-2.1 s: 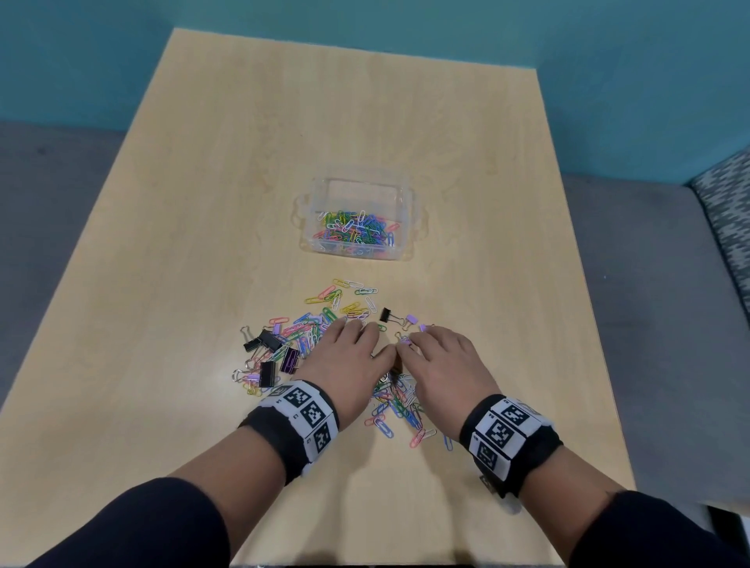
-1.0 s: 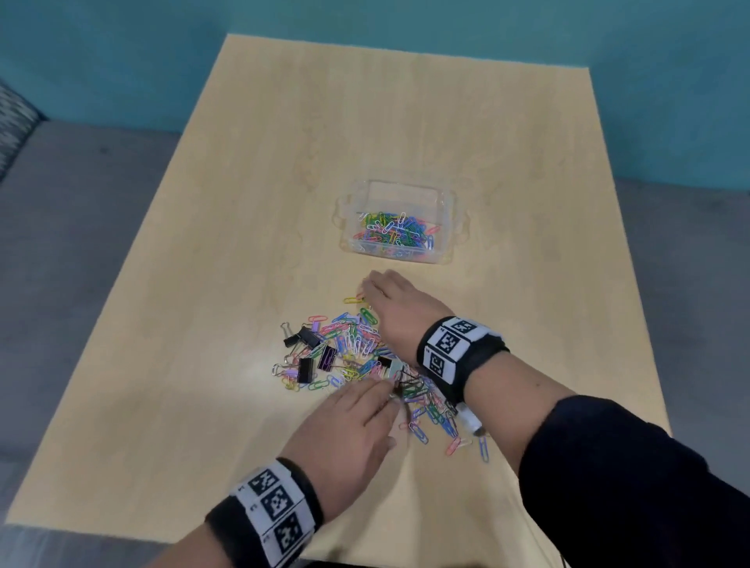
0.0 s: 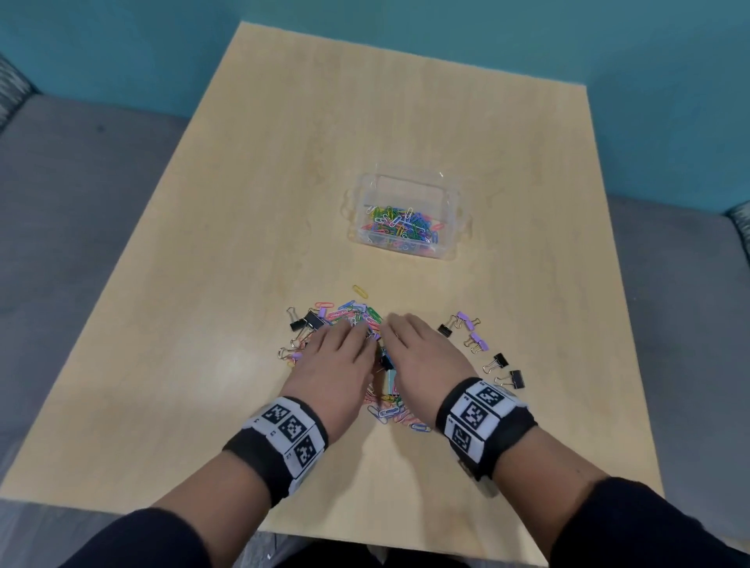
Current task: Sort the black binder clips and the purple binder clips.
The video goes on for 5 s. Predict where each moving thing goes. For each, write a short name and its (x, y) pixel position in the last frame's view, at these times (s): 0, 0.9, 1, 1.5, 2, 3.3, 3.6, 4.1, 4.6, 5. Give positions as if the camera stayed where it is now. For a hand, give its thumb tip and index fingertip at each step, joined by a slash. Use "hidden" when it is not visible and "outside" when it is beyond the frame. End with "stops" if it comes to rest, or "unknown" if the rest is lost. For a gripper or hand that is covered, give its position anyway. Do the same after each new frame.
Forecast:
pile of colored paper clips: (375, 363) (390, 378) (390, 380) (386, 360) (390, 386) (381, 390) (392, 385) (379, 381) (365, 384) (358, 373)
small purple binder clip: hidden hidden hidden hidden hidden (376, 301) (386, 295) (415, 308) stops
small black binder clip: (387, 363) hidden hidden hidden (379, 372) (378, 378) (377, 379) (377, 380) hidden hidden
left hand: (366, 370)/(366, 343) (379, 346)/(394, 318) (376, 355)/(392, 329) (392, 378)/(392, 365) (364, 365)/(357, 339) (347, 343)/(364, 317) (349, 354)/(366, 323) (351, 383)/(356, 358) (320, 363)/(315, 333) (306, 358)/(315, 336)
right hand: (403, 370)/(387, 327) (420, 380)/(409, 348) (421, 377)/(409, 343) (412, 359)/(404, 337) (391, 342)/(369, 304) (397, 353)/(381, 322) (406, 341)/(390, 292) (376, 340)/(356, 309) (369, 345)/(339, 304) (395, 379)/(370, 328)

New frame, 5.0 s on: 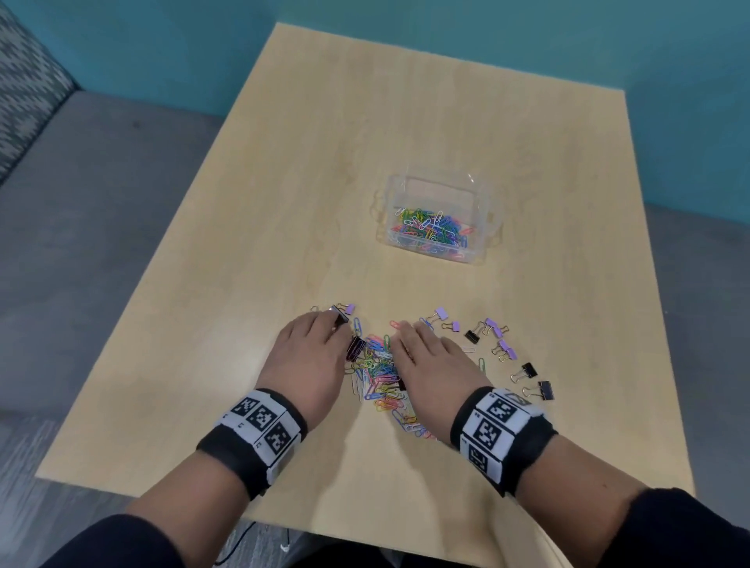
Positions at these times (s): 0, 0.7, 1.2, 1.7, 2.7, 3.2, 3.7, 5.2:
pile of colored paper clips: (384, 375) (427, 363) (435, 373) stops
large black binder clip: hidden (336, 355) (334, 358) (321, 353) (297, 358) (294, 356) stops
large black binder clip: (340, 320) (316, 335) stops
small purple binder clip: hidden hidden (321, 360) (313, 358) (314, 368) (307, 381) (301, 393) (298, 395)
left hand: (333, 357)/(343, 335) (317, 399)/(330, 374) (294, 405)/(308, 398) (287, 406)/(303, 364) (286, 377)/(289, 354) (311, 388)/(309, 389) (288, 411)/(287, 403) (294, 336)/(318, 322)
right hand: (422, 383)/(397, 331) (402, 430)/(375, 385) (364, 419)/(349, 383) (351, 416)/(332, 364) (349, 423)/(329, 379) (362, 431)/(340, 389) (357, 430)/(337, 402) (354, 409)/(337, 365)

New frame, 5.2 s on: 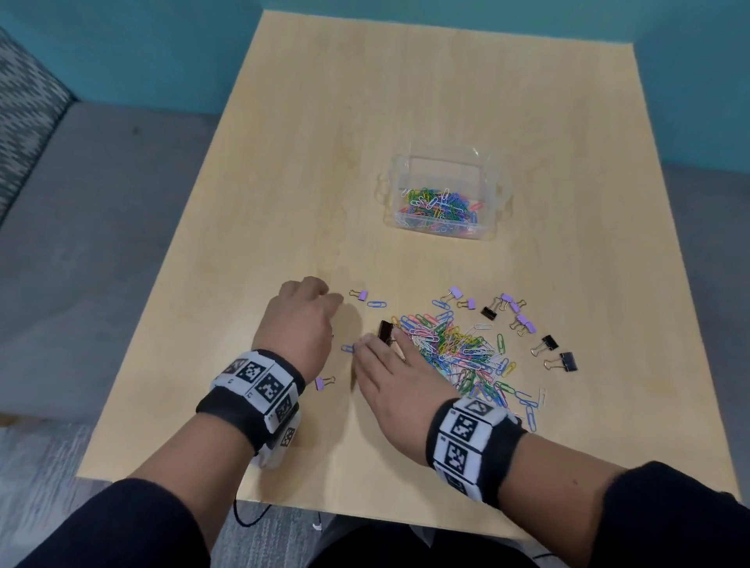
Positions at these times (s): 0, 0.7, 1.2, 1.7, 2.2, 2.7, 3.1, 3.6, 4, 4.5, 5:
pile of colored paper clips: (455, 354) (461, 356) (455, 353) (460, 349) (447, 347) (448, 347) (439, 359) (441, 357) (454, 360) (458, 356) (451, 349)
large black binder clip: (386, 331) (386, 334) (359, 334) (355, 336) (351, 338) stops
teal binder clip: hidden hidden hidden hidden hidden hidden (447, 379) (445, 378) (447, 379) (465, 380) (471, 383)
left hand: (310, 325)/(333, 310) (342, 361)/(365, 358) (314, 356)/(350, 338) (350, 376)/(364, 364) (341, 352)/(359, 340) (357, 408)/(370, 378) (352, 419)/(364, 384) (254, 412)/(261, 384) (391, 433)/(403, 393) (409, 407)/(419, 389) (416, 404)/(428, 389)
right hand: (376, 392)/(356, 351) (392, 416)/(377, 382) (433, 427)/(407, 392) (400, 383)/(375, 348) (424, 395)/(401, 364) (417, 384)/(397, 347) (479, 423)/(452, 393) (475, 441)/(446, 411) (471, 464)/(451, 428) (491, 447)/(474, 412) (487, 406)/(465, 386)

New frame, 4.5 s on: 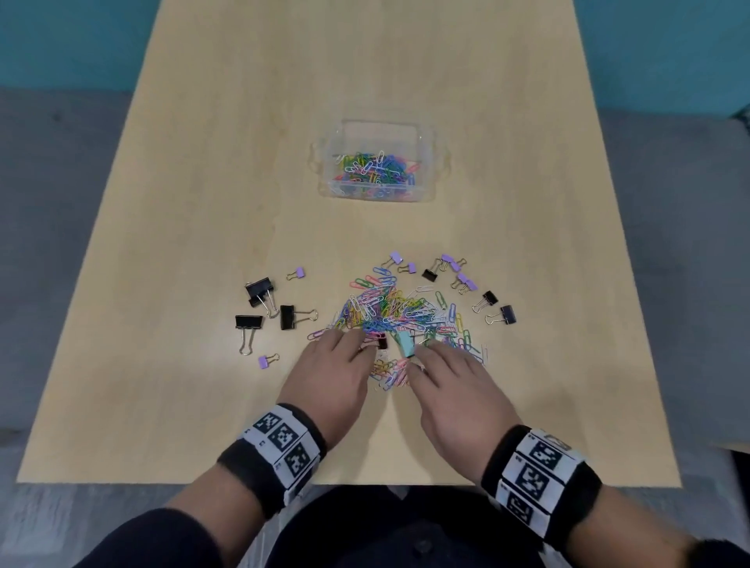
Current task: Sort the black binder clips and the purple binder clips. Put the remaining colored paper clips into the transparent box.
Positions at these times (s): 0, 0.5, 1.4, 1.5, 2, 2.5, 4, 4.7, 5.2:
pile of colored paper clips: (396, 320) (389, 314) (392, 318) (391, 316) (394, 315) (402, 317) (389, 321) (389, 321) (396, 346)
teal binder clip: (405, 343) (411, 345) (422, 348) (424, 347) hidden hidden (266, 376) stops
small black binder clip: (382, 342) hidden hidden hidden hidden hidden (356, 380) (298, 361) (298, 361)
left hand: (354, 375)/(363, 356) (360, 372)/(372, 355) (387, 393)/(404, 367) (396, 401)/(412, 374) (392, 389)/(411, 373) (381, 379)/(389, 368) (304, 456)/(312, 436) (371, 417)/(373, 406) (393, 318)/(388, 297)
right hand: (431, 404)/(417, 372) (427, 365)/(407, 349) (470, 402)/(452, 361) (462, 420)/(444, 374) (474, 409)/(459, 367) (460, 422)/(443, 378) (362, 386)/(357, 387) (411, 416)/(406, 404) (416, 343)/(409, 307)

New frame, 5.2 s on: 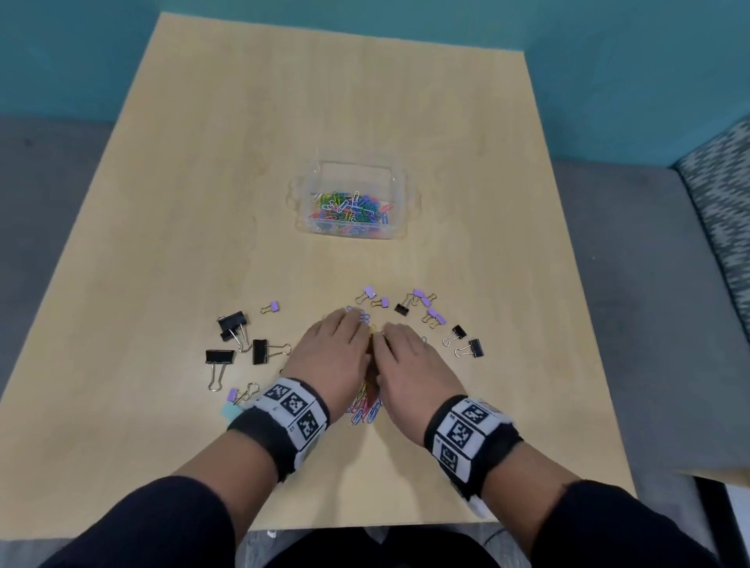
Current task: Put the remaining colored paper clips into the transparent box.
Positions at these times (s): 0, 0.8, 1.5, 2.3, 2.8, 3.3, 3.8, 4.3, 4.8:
pile of colored paper clips: (368, 381) (373, 366) (366, 356) (364, 361) (371, 361) (362, 358) stops
bunch of colored paper clips: hidden hidden hidden hidden hidden (329, 322) (351, 184) hidden hidden
bunch of colored paper clips: hidden hidden hidden hidden hidden (393, 330) (366, 190) hidden hidden
left hand: (365, 352)/(361, 331) (361, 374)/(345, 331) (362, 394)/(356, 346) (330, 377)/(337, 372) (329, 387)/(342, 371) (346, 331)/(343, 331) (347, 184)/(349, 182) (350, 421)/(344, 428) (337, 423)/(326, 371)
right hand: (388, 377)/(382, 341) (392, 374)/(400, 334) (384, 388)/(376, 346) (405, 394)/(392, 368) (409, 378)/(395, 361) (389, 337)/(404, 334) (362, 191)/(373, 191) (427, 419)/(434, 421) (388, 396)/(383, 361)

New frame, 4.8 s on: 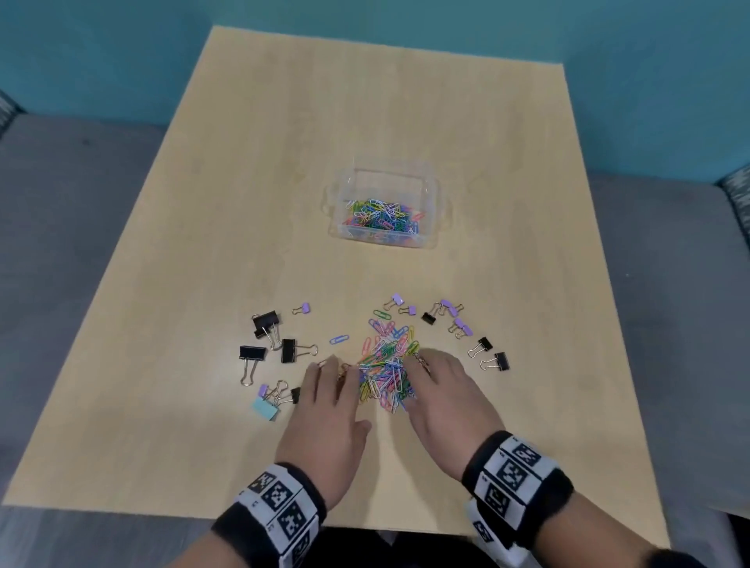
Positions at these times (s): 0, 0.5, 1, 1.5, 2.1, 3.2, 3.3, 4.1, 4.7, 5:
pile of colored paper clips: (384, 367) (384, 390) (397, 378) (392, 354) (394, 367) (389, 368) (389, 368) (420, 369) (420, 373) (392, 367)
left hand: (361, 425)/(353, 374) (358, 351)/(358, 316) (359, 423)/(358, 366) (366, 371)/(382, 349) (346, 392)/(363, 383) (370, 213)/(369, 200) (376, 267)/(380, 257) (405, 384)/(411, 351) (393, 381)/(411, 355) (367, 385)/(361, 349)
right hand: (412, 403)/(408, 368) (392, 352)/(374, 310) (430, 419)/(428, 365) (414, 383)/(395, 348) (436, 382)/(414, 370) (443, 215)/(441, 208) (460, 270)/(453, 259) (431, 396)/(436, 359) (436, 412)/(426, 372) (414, 372)/(412, 332)

